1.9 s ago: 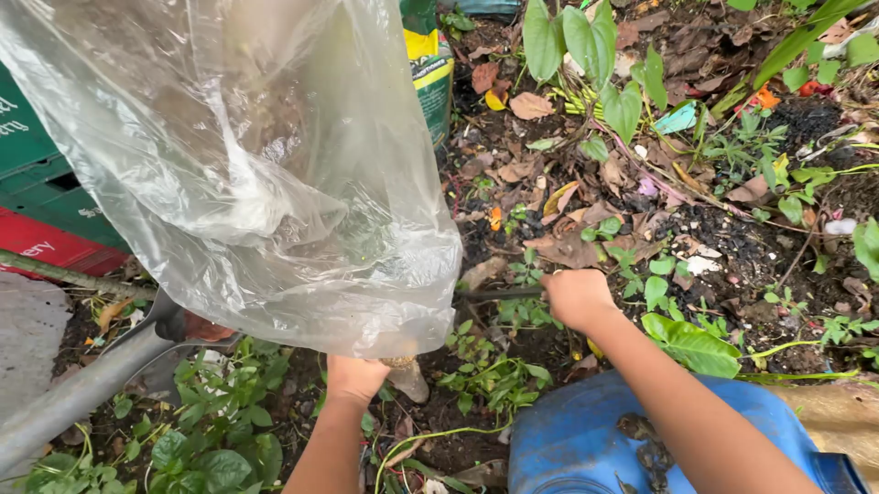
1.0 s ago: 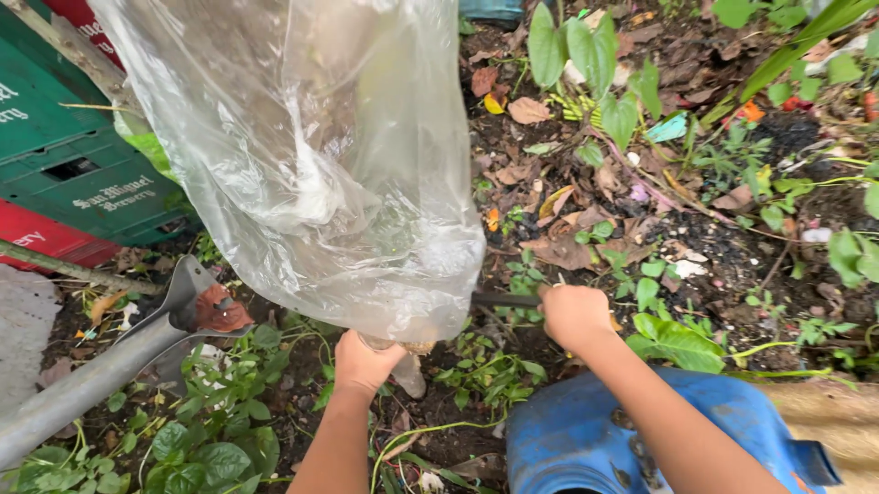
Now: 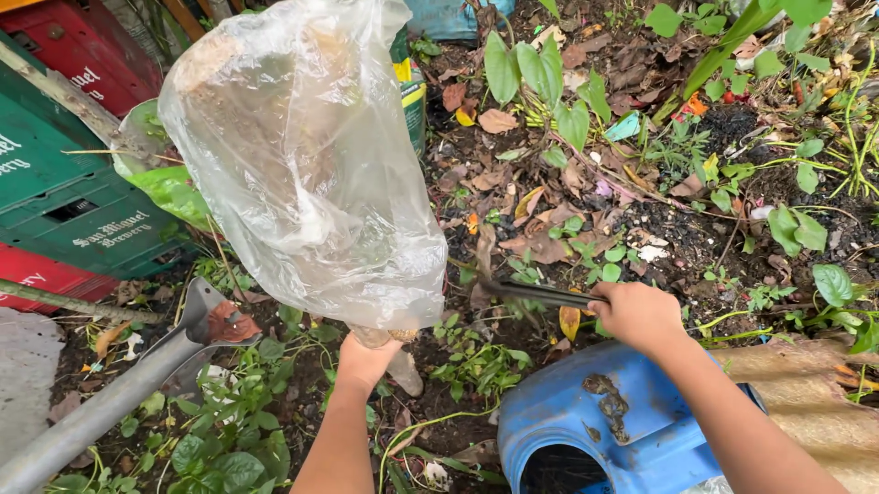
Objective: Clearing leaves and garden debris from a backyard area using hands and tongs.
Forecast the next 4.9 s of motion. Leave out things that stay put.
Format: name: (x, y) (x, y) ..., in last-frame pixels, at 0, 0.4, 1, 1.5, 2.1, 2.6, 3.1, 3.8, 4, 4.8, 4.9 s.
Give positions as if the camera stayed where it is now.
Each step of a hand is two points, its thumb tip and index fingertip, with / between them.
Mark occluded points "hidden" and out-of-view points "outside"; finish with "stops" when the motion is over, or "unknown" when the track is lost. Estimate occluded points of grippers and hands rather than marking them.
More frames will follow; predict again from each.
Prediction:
metal tongs: (543, 294) (538, 288) (540, 281) (532, 287) (496, 316) (488, 314) (534, 325) outside outside hidden outside
withered leaf with long green stalk: (485, 258) (484, 257) (496, 239) (490, 254) (457, 301) (472, 317) (490, 338) outside outside outside outside
left hand: (405, 337)/(386, 318) (402, 336)/(384, 321) (399, 338)/(385, 323) (401, 338)/(386, 324) (398, 337)/(383, 323) (398, 337)/(384, 325) (396, 340)/(357, 315) outside/(407, 462) outside outside outside
right hand: (594, 305)/(595, 298) (593, 302)/(595, 296) (602, 295)/(603, 293) (590, 303)/(595, 296) (527, 318)/(541, 309) (525, 322)/(523, 317) (598, 346)/(604, 343) outside outside unknown

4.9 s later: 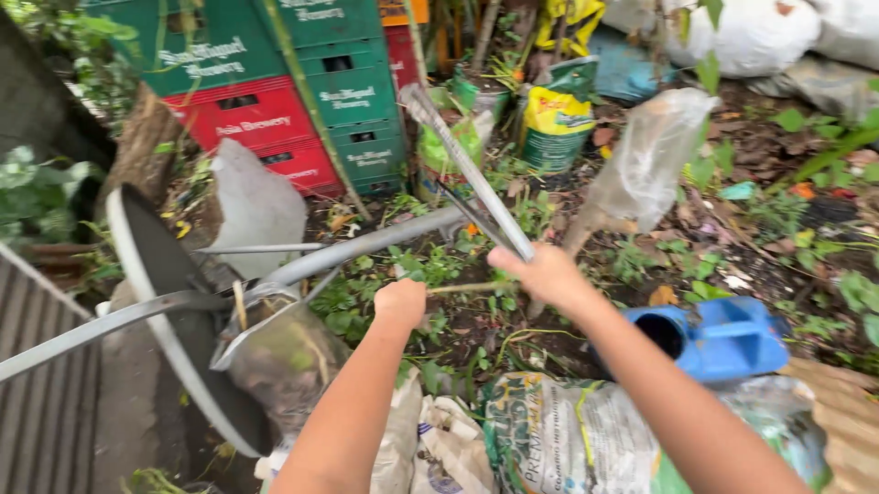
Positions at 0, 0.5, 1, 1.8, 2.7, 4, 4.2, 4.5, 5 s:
metal tongs: (474, 181) (370, 226) (376, 194) (348, 225) (338, 234) (293, 141) (319, 169) (392, 189) (417, 242)
withered leaf with long green stalk: (460, 288) (394, 298) (247, 227) (131, 220) (222, 272) (253, 252) (230, 239) (229, 272) (262, 315)
left hand: (415, 300)/(417, 297) (381, 288)/(392, 275) (242, 202)/(239, 193) (134, 204)/(120, 205) (237, 272)/(224, 281) (242, 262)/(237, 264) (226, 245)/(228, 247) (245, 285)/(229, 284) (288, 333)/(272, 326)
right hand: (493, 258)/(518, 279) (405, 297)/(420, 307) (399, 268)/(412, 280) (389, 282)/(417, 295) (341, 318)/(358, 325) (288, 253)/(299, 255) (324, 264)/(342, 265) (377, 278)/(391, 289) (429, 302)/(439, 327)

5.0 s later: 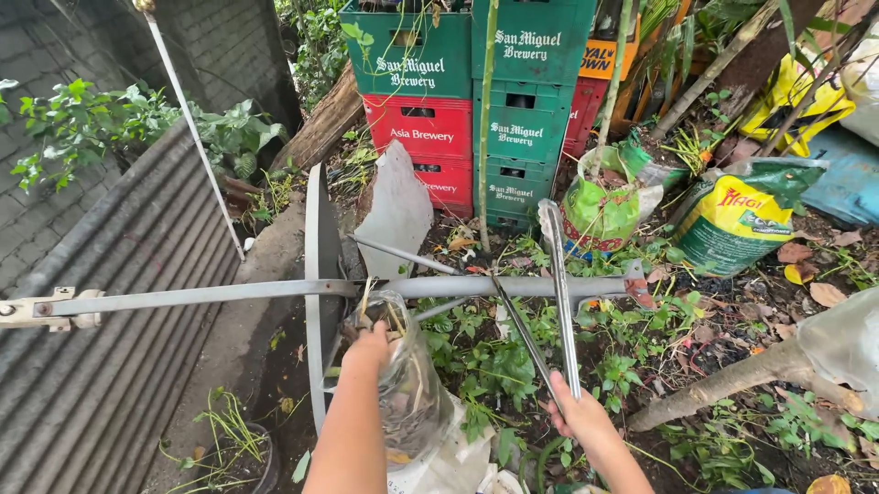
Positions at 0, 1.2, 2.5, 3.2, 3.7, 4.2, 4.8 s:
metal tongs: (560, 305) (625, 339) (592, 252) (585, 247) (589, 248) (593, 251) (597, 249)
thin pale stick: hidden hidden (583, 241) (564, 235) (582, 235) (582, 239) (582, 248)
left hand: (395, 342)/(383, 328) (437, 292)/(432, 280) (519, 244)/(513, 234) (512, 244)/(509, 236) (513, 249)/(508, 241) (509, 256)/(506, 252) (509, 255)/(507, 253)
right hand: (555, 377)/(555, 407) (635, 381)/(638, 395) (602, 265)/(618, 262) (606, 262)/(613, 259) (602, 262)/(622, 266) (602, 263)/(616, 264) (613, 264)/(615, 260)

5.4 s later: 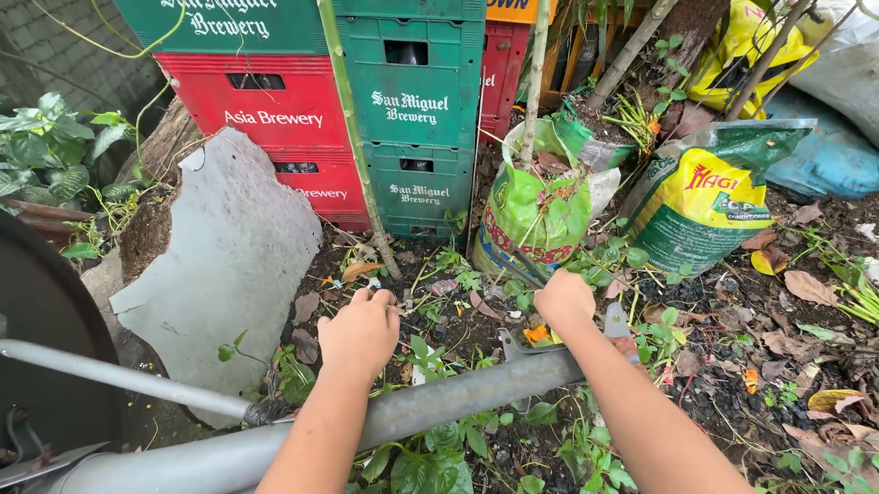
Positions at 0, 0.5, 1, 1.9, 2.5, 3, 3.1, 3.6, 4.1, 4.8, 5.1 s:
metal tongs: (533, 270) (527, 262) (523, 268) (552, 335) outside outside outside outside hidden outside outside
thin pale stick: (519, 250) (515, 250) (486, 266) (370, 295) (362, 466) outside outside outside hidden outside outside
left hand: (390, 312)/(388, 304) (395, 311)/(390, 305) (398, 311)/(394, 305) (373, 330)/(364, 292) outside/(330, 479) outside outside outside unknown
right hand: (540, 292)/(558, 285) (542, 286)/(563, 287) (555, 292)/(565, 287) (641, 427)/(643, 428) outside outside outside unknown

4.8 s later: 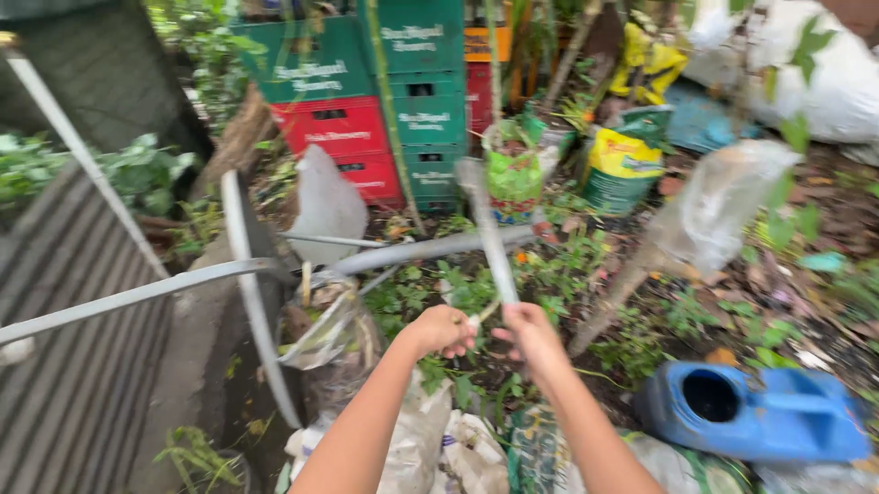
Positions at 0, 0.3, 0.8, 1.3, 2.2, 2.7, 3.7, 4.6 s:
metal tongs: (492, 244) (498, 270) (477, 298) (485, 315) (495, 351) (522, 372) (538, 381) (528, 372)
thin pale stick: (481, 316) (341, 239) (335, 279) hidden hidden hidden hidden hidden
left hand: (473, 327)/(470, 337) (359, 257)/(350, 260) (339, 295)/(329, 294) (368, 302)/(346, 313) (359, 294)/(348, 308) (352, 309)/(351, 294) (469, 348)/(470, 341) (465, 371)/(466, 362)
right hand: (509, 310)/(508, 308) (515, 316)/(513, 323) (508, 350)/(510, 356) (515, 364)/(515, 373) (525, 396)/(527, 410) (545, 415)/(548, 432) (572, 390)/(565, 379) (553, 361)/(548, 359)

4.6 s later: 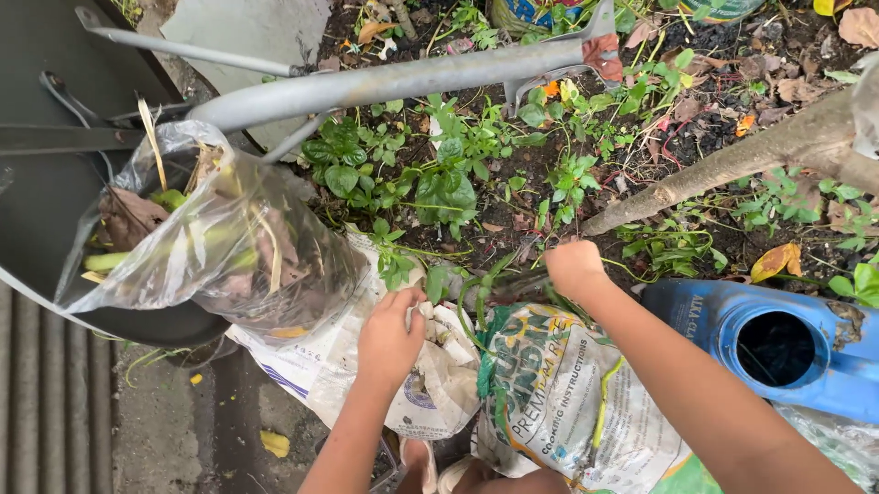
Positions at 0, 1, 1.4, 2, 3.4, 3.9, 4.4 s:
metal tongs: (522, 284) (521, 293) (534, 278) (526, 274) (522, 284) (532, 296) (551, 299)
dark brown dead leaf: (494, 294) (494, 294) (494, 294) hidden hidden (494, 283) (518, 327)
left hand: (416, 312)/(420, 297) (418, 309)/(421, 296) (425, 310)/(428, 298) (437, 312)/(441, 302) (436, 313)/(442, 303) (439, 311)/(444, 302) (445, 301)/(452, 292)
right hand: (562, 273)/(555, 268) (566, 277)/(569, 259) (565, 275)/(579, 269) (537, 270)/(554, 276) (526, 279)/(540, 273) (563, 293)/(571, 291) (587, 304)/(608, 317)

